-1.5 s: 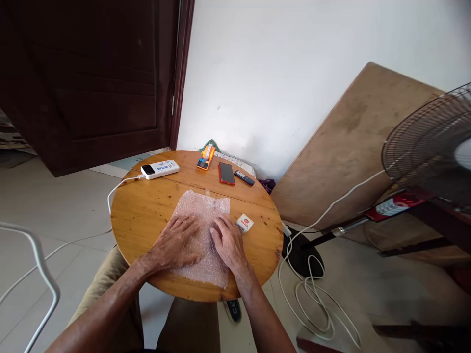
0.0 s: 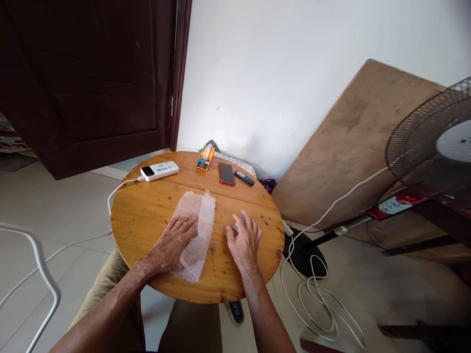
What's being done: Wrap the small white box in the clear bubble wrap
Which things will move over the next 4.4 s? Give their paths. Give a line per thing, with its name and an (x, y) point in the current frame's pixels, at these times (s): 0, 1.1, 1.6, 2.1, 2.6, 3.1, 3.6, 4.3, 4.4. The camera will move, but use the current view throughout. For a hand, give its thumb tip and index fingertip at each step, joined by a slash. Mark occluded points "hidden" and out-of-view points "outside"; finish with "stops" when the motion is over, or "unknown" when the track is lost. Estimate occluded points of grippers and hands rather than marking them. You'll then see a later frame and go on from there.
small white box with red logo: (236, 228) (174, 213) (204, 225) (207, 228) (205, 228) stops
left hand: (182, 261)/(200, 230) (187, 259)/(201, 229) (190, 253)/(202, 224) (186, 246)/(198, 218) stops
right hand: (232, 226)/(232, 216) (180, 213)/(180, 200) (208, 223)/(208, 210) (205, 234)/(206, 218) (206, 238)/(206, 217) (205, 238)/(203, 217) (204, 239)/(207, 215) (207, 239)/(207, 219) (207, 238)/(207, 219)

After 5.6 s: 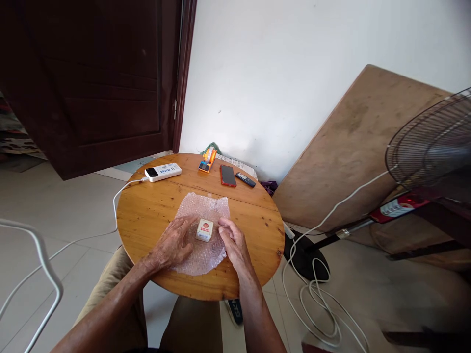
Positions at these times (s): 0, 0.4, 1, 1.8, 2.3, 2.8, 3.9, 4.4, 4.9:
clear bubble wrap sheet: (201, 233) (202, 238) (202, 238) (201, 238) (205, 228) (206, 222) stops
left hand: (186, 242)/(198, 218) (188, 260)/(199, 238) (184, 269)/(189, 272) (182, 267)/(194, 264) (191, 242)/(196, 245) (197, 228)/(198, 226) (200, 225)/(200, 226) stops
right hand: (219, 228)/(218, 220) (228, 223)/(217, 221) (227, 223)/(217, 221) (238, 223)/(226, 218) (223, 238)/(220, 223) (218, 232)/(214, 233) (221, 228)/(219, 226) (221, 224)/(218, 222) (233, 226)/(227, 220)

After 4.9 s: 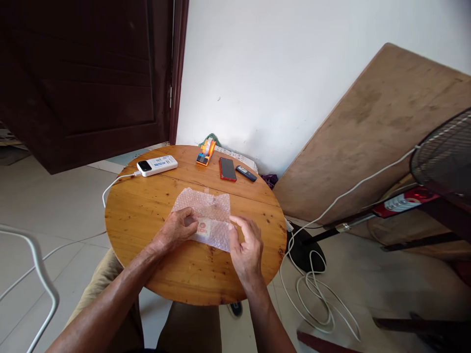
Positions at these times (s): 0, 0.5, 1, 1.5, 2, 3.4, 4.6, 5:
left hand: (197, 222)/(195, 225) (196, 222)/(196, 224) (175, 218)/(176, 218) (169, 220)/(165, 218) (175, 222)/(165, 231) (196, 236)/(208, 230) (199, 239)/(208, 232) (198, 239)/(209, 231)
right hand: (233, 225)/(227, 219) (204, 235)/(198, 226) (203, 234)/(197, 229) (202, 235)/(194, 221) (202, 234)/(192, 221) (215, 239)/(207, 216) (217, 229)/(218, 232) (214, 222)/(216, 221)

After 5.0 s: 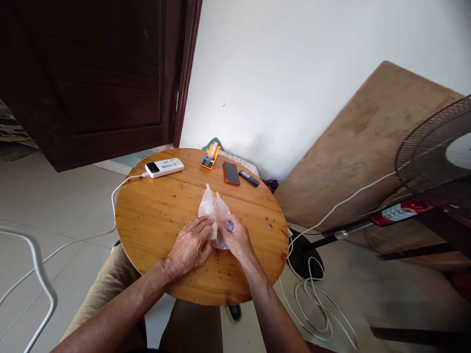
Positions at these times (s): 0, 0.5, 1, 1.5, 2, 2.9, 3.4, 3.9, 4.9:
left hand: (204, 242)/(215, 234) (205, 242)/(216, 235) (206, 242)/(215, 238) (208, 241)/(215, 240) (203, 241)/(209, 240) (207, 227)/(210, 222) (208, 230)/(214, 212) (208, 230)/(215, 211) (208, 229)/(215, 218)
right hand: (220, 225)/(221, 224) (220, 221)/(223, 211) (214, 219)/(214, 212) (216, 220)/(211, 211) (214, 235)/(206, 214) (225, 219)/(221, 216) (214, 203)/(215, 207) (219, 204)/(214, 203) (223, 204)/(223, 198)

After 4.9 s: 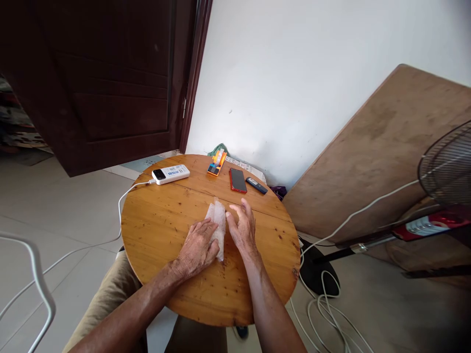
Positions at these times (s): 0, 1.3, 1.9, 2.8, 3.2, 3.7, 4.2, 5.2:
clear bubble wrap sheet: (217, 227) (216, 228) (217, 229) (218, 228) (217, 228) (216, 227) (216, 225) (216, 247)
left hand: (213, 240)/(220, 228) (213, 241)/(222, 230) (212, 241)/(222, 230) (214, 240)/(221, 231) (213, 240)/(219, 226) (212, 240)/(223, 232) (213, 241)/(222, 231) (213, 245)/(216, 236)
right hand: (229, 213)/(228, 207) (220, 214)/(223, 215) (227, 212)/(225, 214) (229, 217)/(225, 216) (220, 220)/(219, 216) (224, 213)/(224, 211) (218, 212)/(222, 215) (225, 251)/(217, 248)

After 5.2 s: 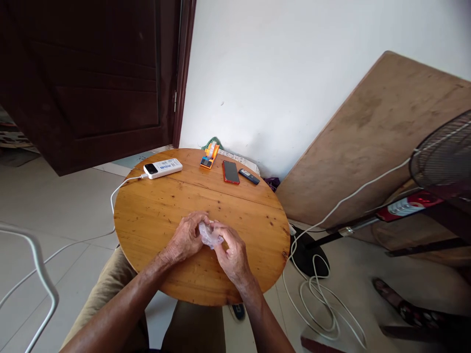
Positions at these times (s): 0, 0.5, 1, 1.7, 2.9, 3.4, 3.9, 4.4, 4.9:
small white box with red logo: (210, 235) (209, 237) (207, 247) (208, 244) (207, 245) (208, 242) (207, 238) (207, 234) (204, 232)
left hand: (208, 234)/(210, 225) (207, 238)/(212, 225) (207, 229)/(204, 235) (210, 237)/(215, 227) (208, 239)/(217, 219) (210, 235)/(215, 222) (210, 229)/(211, 224) (207, 228)/(209, 220) (206, 221)/(205, 212)
right hand: (218, 237)/(211, 235) (215, 241)/(211, 236) (214, 229)/(213, 234) (212, 233)/(211, 224) (210, 217)/(210, 222) (216, 216)/(216, 219) (214, 222)/(209, 226) (216, 219)/(211, 222) (213, 225)/(203, 222)

